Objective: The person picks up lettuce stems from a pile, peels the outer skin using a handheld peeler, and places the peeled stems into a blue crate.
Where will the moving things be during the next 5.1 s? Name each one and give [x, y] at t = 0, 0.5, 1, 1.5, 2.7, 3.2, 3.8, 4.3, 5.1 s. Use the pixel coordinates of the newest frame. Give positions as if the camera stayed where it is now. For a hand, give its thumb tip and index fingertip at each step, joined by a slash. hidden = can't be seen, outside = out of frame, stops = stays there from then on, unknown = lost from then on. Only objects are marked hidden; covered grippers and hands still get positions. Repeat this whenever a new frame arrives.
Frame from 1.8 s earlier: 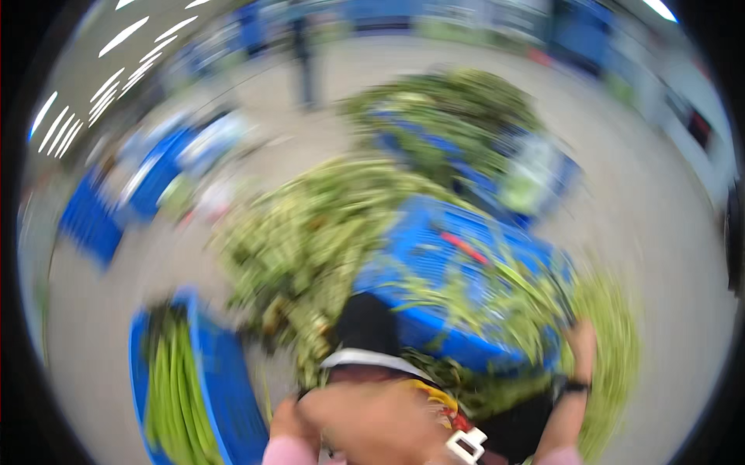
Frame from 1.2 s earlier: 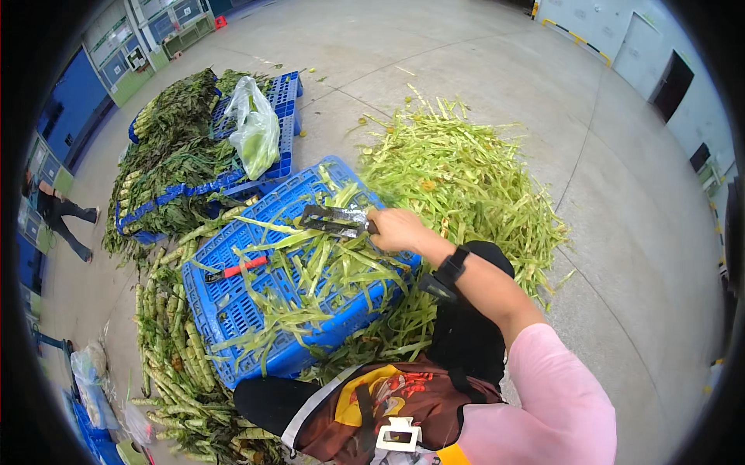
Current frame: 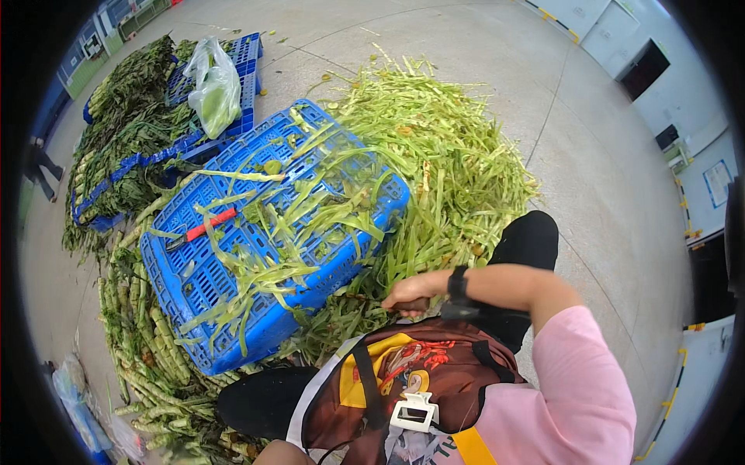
black handheld peeler: [407, 306] [418, 314] [421, 315] [424, 302] [471, 216] [393, 270] [484, 224] [411, 242] [418, 247]
right hand: [384, 307]/[403, 315] [418, 312]/[429, 322] [415, 320]/[416, 327] [420, 305]/[423, 305] [493, 221]/[493, 214] [418, 273]/[420, 269] [503, 225]/[504, 222] [428, 245]/[434, 243] [434, 250]/[443, 246]

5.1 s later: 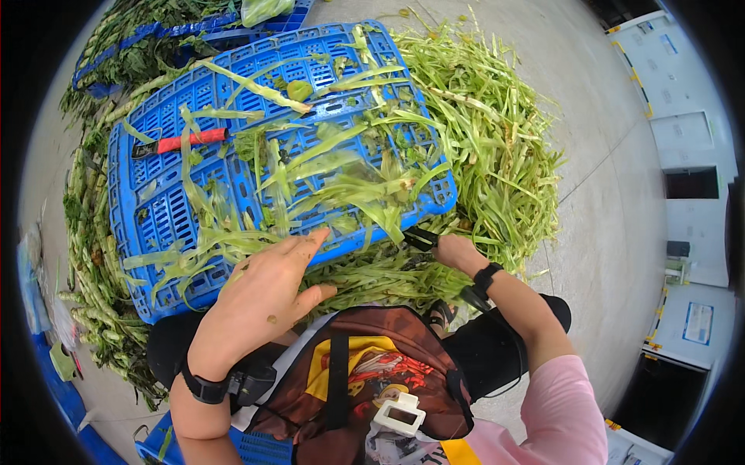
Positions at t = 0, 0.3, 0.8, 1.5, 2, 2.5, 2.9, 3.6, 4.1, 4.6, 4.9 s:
black handheld peeler: [421, 239] [445, 255] [526, 288] [541, 227] [463, 184] [439, 169] [437, 159] [425, 149] [417, 173] [469, 165] [434, 191]
long lettuce stem with leafy top: hidden hidden hidden hidden [163, 383] [175, 297] [219, 318] [238, 365] outside [377, 343] [391, 360]
left hand: [324, 294]/[323, 228] [328, 286]/[326, 224] [327, 281]/[324, 219] [216, 278]/[180, 213] [130, 427]/[108, 418] [202, 296]/[198, 298] [282, 363]/[266, 366] [286, 391]/[275, 383] outside [302, 364]/[316, 367] [328, 358]/[338, 339]
right hand: [437, 252]/[447, 251] [463, 265]/[469, 264] [534, 286]/[540, 282] [577, 275]/[586, 255] [513, 229]/[520, 199] [465, 228]/[477, 206] [463, 215]/[477, 204] [450, 198]/[456, 183] [447, 222]/[455, 193] [474, 236]/[497, 192] [451, 247]/[460, 211]

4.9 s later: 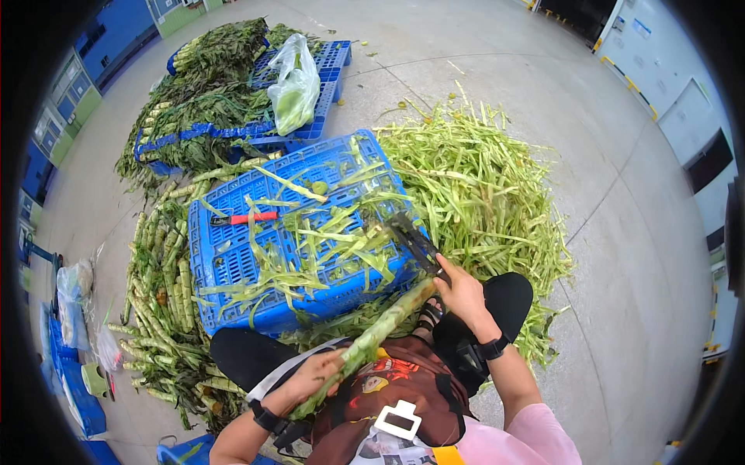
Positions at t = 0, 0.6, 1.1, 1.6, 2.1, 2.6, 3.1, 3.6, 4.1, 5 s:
black handheld peeler: [417, 244] [408, 225] [383, 246] [406, 223] [402, 223] [349, 314] [405, 223] [418, 220] [445, 204] [450, 205]
long lettuce stem with leafy top: [370, 341] [355, 295] [347, 304] [351, 302] [347, 298] [360, 295] [362, 302] [362, 304] [371, 301] [367, 311]
left hand: [340, 360]/[352, 353] [323, 335]/[340, 339] [308, 346]/[325, 365] [309, 344]/[332, 367] [306, 346]/[325, 354] [326, 338]/[349, 349] [340, 346]/[348, 341] [353, 359]/[343, 320] [358, 362]/[350, 324] [360, 375]/[367, 353]
right hand: [436, 283]/[439, 256] [430, 264]/[432, 237] [422, 278]/[416, 260] [434, 257]/[433, 245] [429, 259]/[427, 241] [389, 331]/[377, 311] [433, 261]/[433, 241] [439, 255]/[443, 233] [456, 245]/[459, 227] [458, 243]/[461, 233]

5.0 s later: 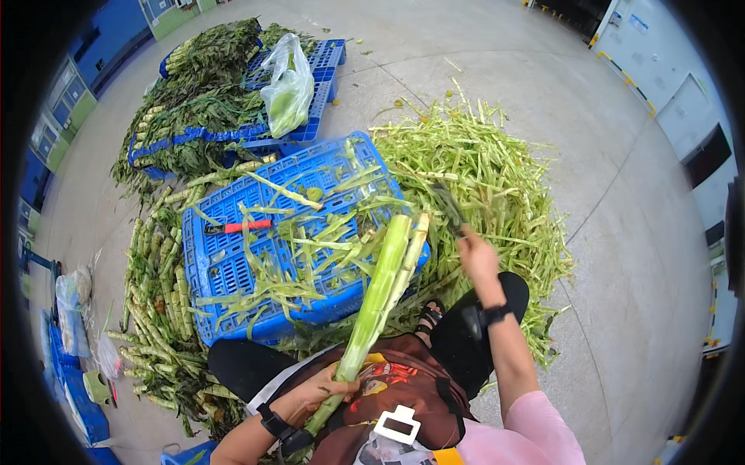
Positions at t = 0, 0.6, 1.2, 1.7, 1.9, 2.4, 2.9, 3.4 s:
black handheld peeler: [449, 209] [391, 261] [349, 326] [344, 344] [425, 220] [418, 228] [444, 215] [436, 220]
left hand: [361, 386]/[366, 362] [363, 386]/[366, 355] [361, 382]/[354, 350] [355, 388]/[358, 367] [352, 388]/[355, 359] [354, 390]/[351, 350] [356, 391]/[360, 352] [326, 360]/[349, 362]
right hand: [457, 248]/[461, 237] [429, 294]/[425, 275] [406, 320]/[393, 305] [400, 334]/[386, 319] [437, 254]/[439, 232] [438, 268]/[440, 247] [451, 261]/[454, 242] [447, 261]/[453, 242]

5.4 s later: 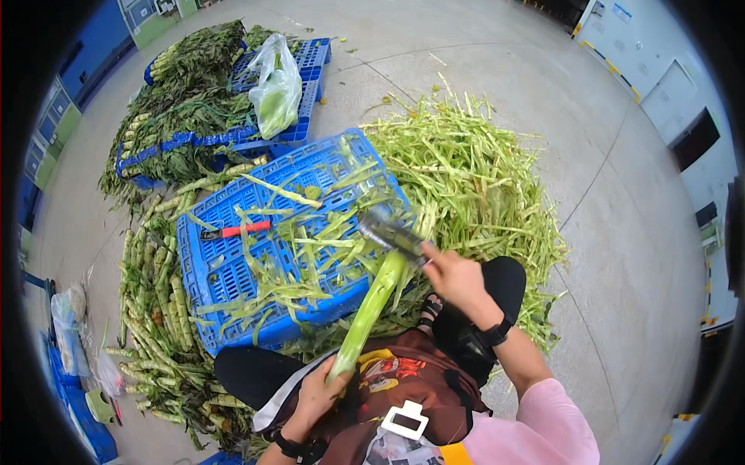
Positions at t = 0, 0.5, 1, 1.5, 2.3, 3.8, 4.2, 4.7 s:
black handheld peeler: [395, 238] [434, 219] [429, 221] [415, 239] [481, 201] [676, 313] [664, 331] [661, 322]
long lettuce stem with leafy top: [363, 323] [359, 332] [354, 332] [355, 335] [115, 326] [326, 230] [308, 226] [303, 231]
left hand: [348, 374]/[342, 358] [348, 378]/[331, 353] [333, 381]/[323, 351] [335, 384]/[326, 351] [128, 356]/[138, 321] [225, 279]/[226, 258] [238, 282]/[231, 258] [248, 294]/[242, 280]
right hand: [431, 258]/[431, 237] [444, 253]/[448, 232] [449, 256]/[450, 264] [436, 264]/[448, 273] [479, 231]/[486, 244] [598, 432]/[583, 427] [607, 441]/[596, 434] [619, 436]/[610, 427]

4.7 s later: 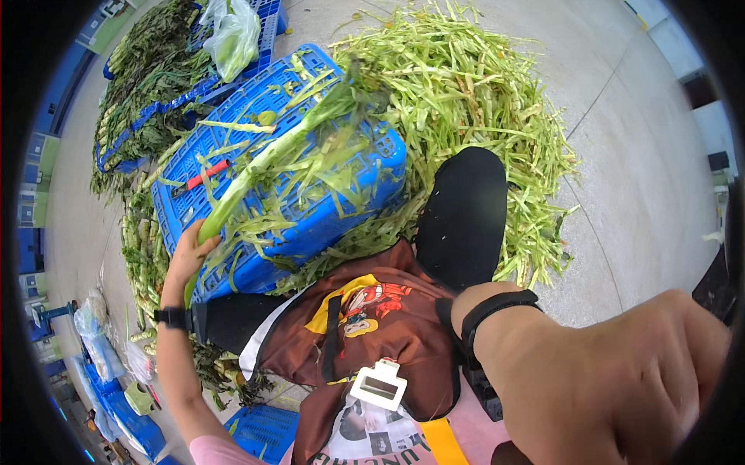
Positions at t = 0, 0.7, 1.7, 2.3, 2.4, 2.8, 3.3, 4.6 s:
black handheld peeler: [718, 277] [720, 316] [311, 273] [361, 107] [333, 151] [364, 120] [308, 254] [366, 122]
long lettuce stem with leafy top: [265, 160] [310, 217] [339, 219] [334, 225] [332, 227] [333, 228] [341, 220] [326, 222]
left hand: [218, 241]/[213, 228] [298, 262]/[320, 258] [319, 279]/[346, 294] [308, 279]/[332, 278] [308, 273]/[332, 272] [311, 271]/[333, 264] [321, 272]/[346, 271] [336, 288]/[331, 254]
right hand: [627, 459]/[620, 442] [588, 460]/[581, 442] [373, 258]/[344, 247] [395, 139]/[385, 115] [386, 172]/[370, 152] [398, 151]/[391, 128] [366, 249]/[343, 230] [403, 142]/[399, 117]

